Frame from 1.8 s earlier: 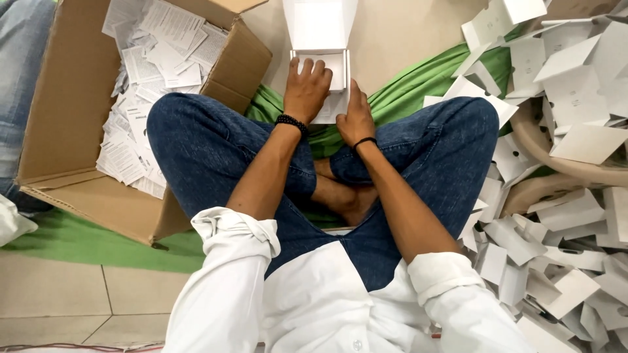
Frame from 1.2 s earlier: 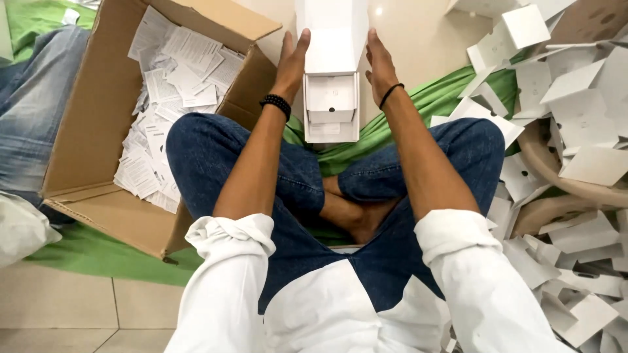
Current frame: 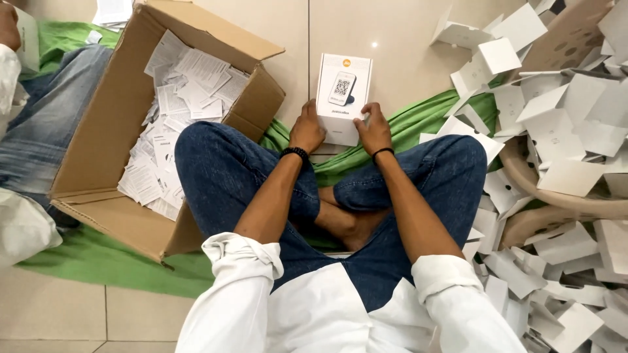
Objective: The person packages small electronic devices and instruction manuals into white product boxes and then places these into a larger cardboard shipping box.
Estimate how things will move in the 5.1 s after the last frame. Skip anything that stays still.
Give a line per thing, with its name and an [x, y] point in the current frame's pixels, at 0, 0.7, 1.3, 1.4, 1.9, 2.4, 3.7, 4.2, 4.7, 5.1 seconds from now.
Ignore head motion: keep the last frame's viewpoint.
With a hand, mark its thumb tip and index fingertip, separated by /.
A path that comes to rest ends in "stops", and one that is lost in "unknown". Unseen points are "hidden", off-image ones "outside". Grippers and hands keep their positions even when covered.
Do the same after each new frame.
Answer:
white product box with hinged lid: [342, 98] [354, 108] [349, 105] [350, 106] [358, 81] hidden hidden hidden hidden hidden
white product box with hinged lid: hidden hidden hidden hidden hidden hidden hidden outside [381, 15] [340, 96]
left hand: [322, 128]/[313, 98] [333, 90]/[327, 88] [334, 105]/[318, 92] [332, 110]/[318, 92] [322, 142]/[315, 105] [313, 150]/[310, 113] [367, 95]/[376, 33] [362, 90]/[369, 43] [359, 113]/[357, 99] [347, 152]/[350, 148]
right hand: [355, 121]/[365, 112] [385, 96]/[388, 88] [372, 107]/[380, 96] [368, 114]/[377, 94] [365, 116]/[377, 113] outside outside outside outside [381, 92]/[400, 53]

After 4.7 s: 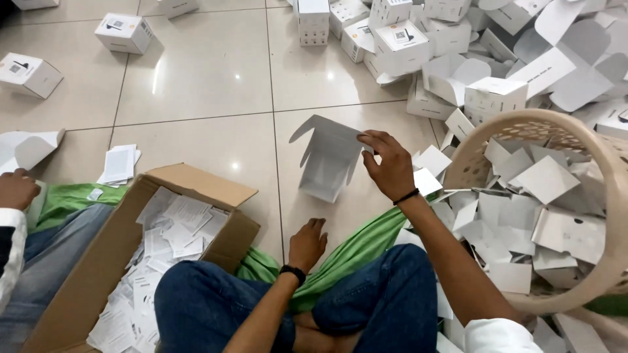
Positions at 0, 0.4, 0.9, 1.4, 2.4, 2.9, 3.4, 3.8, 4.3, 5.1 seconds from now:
white product box with hinged lid: [327, 162] [308, 219] [305, 229] [296, 237] stops
bunch of white leaflets with QR code: hidden hidden hidden hidden [158, 352] [81, 318] [77, 287] [99, 283] [92, 283] [248, 255]
left hand: [324, 235]/[321, 222] [320, 272]/[322, 267] [321, 277]/[319, 271] [249, 280]/[247, 265] outside/[127, 350] [58, 333]/[64, 323] [144, 319]/[127, 313] [98, 313]/[99, 306] [113, 309]/[111, 299] [170, 267]/[164, 257]
right hand: [365, 153]/[360, 137] [338, 218]/[346, 188] [325, 272]/[323, 259] [260, 276]/[258, 260] [75, 326]/[72, 317] [75, 321]/[69, 294] [90, 294]/[95, 279] [93, 301]/[90, 278] [86, 300]/[90, 283] [246, 267]/[244, 250]

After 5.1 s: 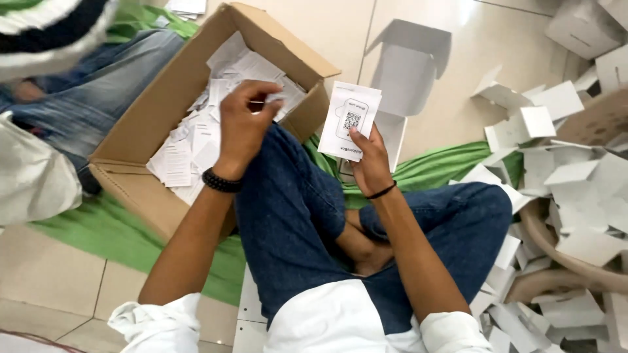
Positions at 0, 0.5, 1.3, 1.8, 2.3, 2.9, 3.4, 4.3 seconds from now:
white product box with hinged lid: [391, 123] [391, 123] [391, 123] [391, 123] [391, 123] [391, 123] [392, 131] [416, 137]
bunch of white leaflets with QR code: [349, 121] [385, 138] [388, 146] [388, 146] [388, 146] [388, 146] hidden hidden
notched white cardboard insert: hidden hidden hidden [592, 315] [606, 336] [420, 124] [394, 138] [417, 148]
folded white cardboard insert: hidden hidden hidden hidden hidden [531, 132] [531, 132] [525, 116]
left hand: [281, 103]/[278, 90] [374, 150]/[384, 119] [592, 276]/[614, 258] [557, 333]/[567, 322] [607, 307]/[614, 293] [408, 109]/[415, 91] [384, 119]/[394, 108] [423, 132]/[431, 116]
right hand: [352, 130]/[351, 112] [380, 142]/[383, 133] [561, 266]/[572, 260] [580, 312]/[623, 330] outside [420, 157]/[417, 149] [400, 167]/[400, 161] [515, 127]/[528, 119]

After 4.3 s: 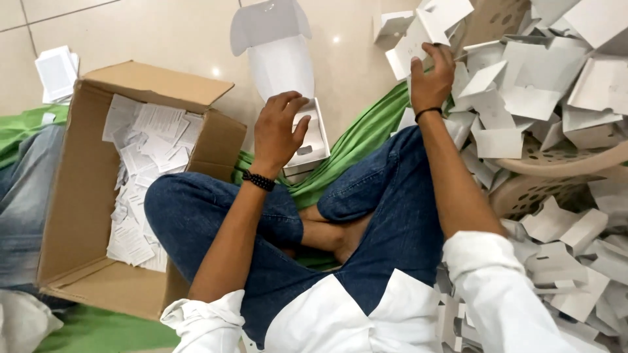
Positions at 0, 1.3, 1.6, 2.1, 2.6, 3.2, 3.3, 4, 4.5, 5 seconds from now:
white product box with hinged lid: [302, 127] [296, 127] [294, 122] [293, 123] [276, 120] [287, 126] [290, 128] [290, 111] [296, 126] [305, 129]
folded white cardboard insert: [414, 49] [290, 137] [289, 135] [287, 138] [273, 130] [283, 135] [277, 139] [277, 139] hidden hidden
left hand: [307, 119]/[305, 102] [275, 142]/[272, 119] [273, 141]/[270, 118] [279, 144]/[272, 120] [290, 147]/[289, 118] [281, 130]/[279, 120] [268, 107]/[245, 85] [217, 105]/[239, 93] [262, 108]/[263, 107] [288, 131]/[280, 127]
right hand: [412, 63]/[422, 49] [313, 128]/[320, 102] [310, 130]/[318, 101] [312, 138]/[317, 101] [307, 150]/[309, 112] [310, 146]/[317, 121] [304, 122]/[320, 99] [350, 72]/[321, 73] [321, 107]/[313, 99] [320, 131]/[329, 119]

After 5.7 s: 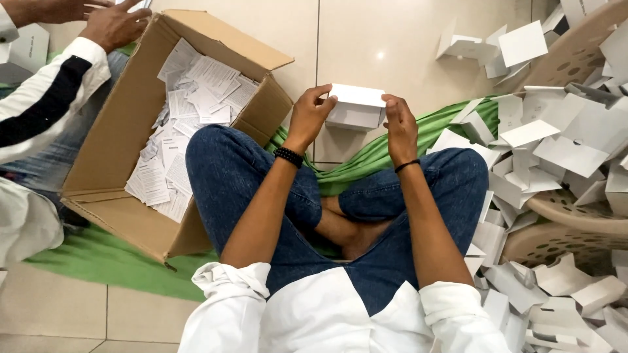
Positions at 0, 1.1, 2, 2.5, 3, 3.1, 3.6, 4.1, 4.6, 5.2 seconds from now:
white product box with hinged lid: [354, 107] [336, 87] hidden hidden hidden hidden hidden hidden hidden hidden
white product box with hinged lid: hidden hidden hidden hidden hidden outside [373, 47] [346, 102] [330, 94] [314, 92]
left hand: [335, 97]/[330, 87] [307, 145]/[307, 125] [316, 113]/[309, 90] [345, 83]/[350, 46] [351, 90]/[355, 53] [350, 91]/[355, 54] [295, 92]/[297, 99] [328, 131]/[314, 114] [305, 101]/[292, 81] [157, 130]/[149, 121]
right hand: [393, 103]/[384, 96] [355, 97]/[344, 99] [321, 125]/[320, 112] outside unknown

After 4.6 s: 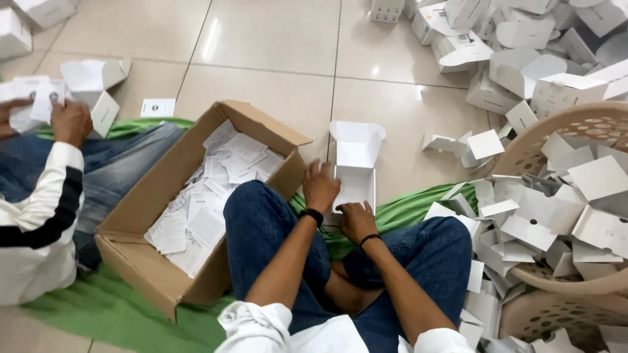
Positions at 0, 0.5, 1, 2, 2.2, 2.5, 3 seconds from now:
white Jio logo card: hidden hidden [195, 223] [154, 190] [165, 187] [191, 155] [193, 153]
left hand: [338, 180]/[327, 164] [199, 193]/[193, 184] [191, 230]/[186, 231] [152, 194]/[155, 186] [148, 191]/[156, 183] [179, 218]/[166, 208] [183, 218]/[174, 207]
right hand: [345, 223]/[338, 211] [211, 173]/[207, 163] [197, 164]/[192, 163] [175, 201]/[169, 191] [178, 190]/[177, 172] [197, 166]/[197, 157] [199, 166]/[198, 156]

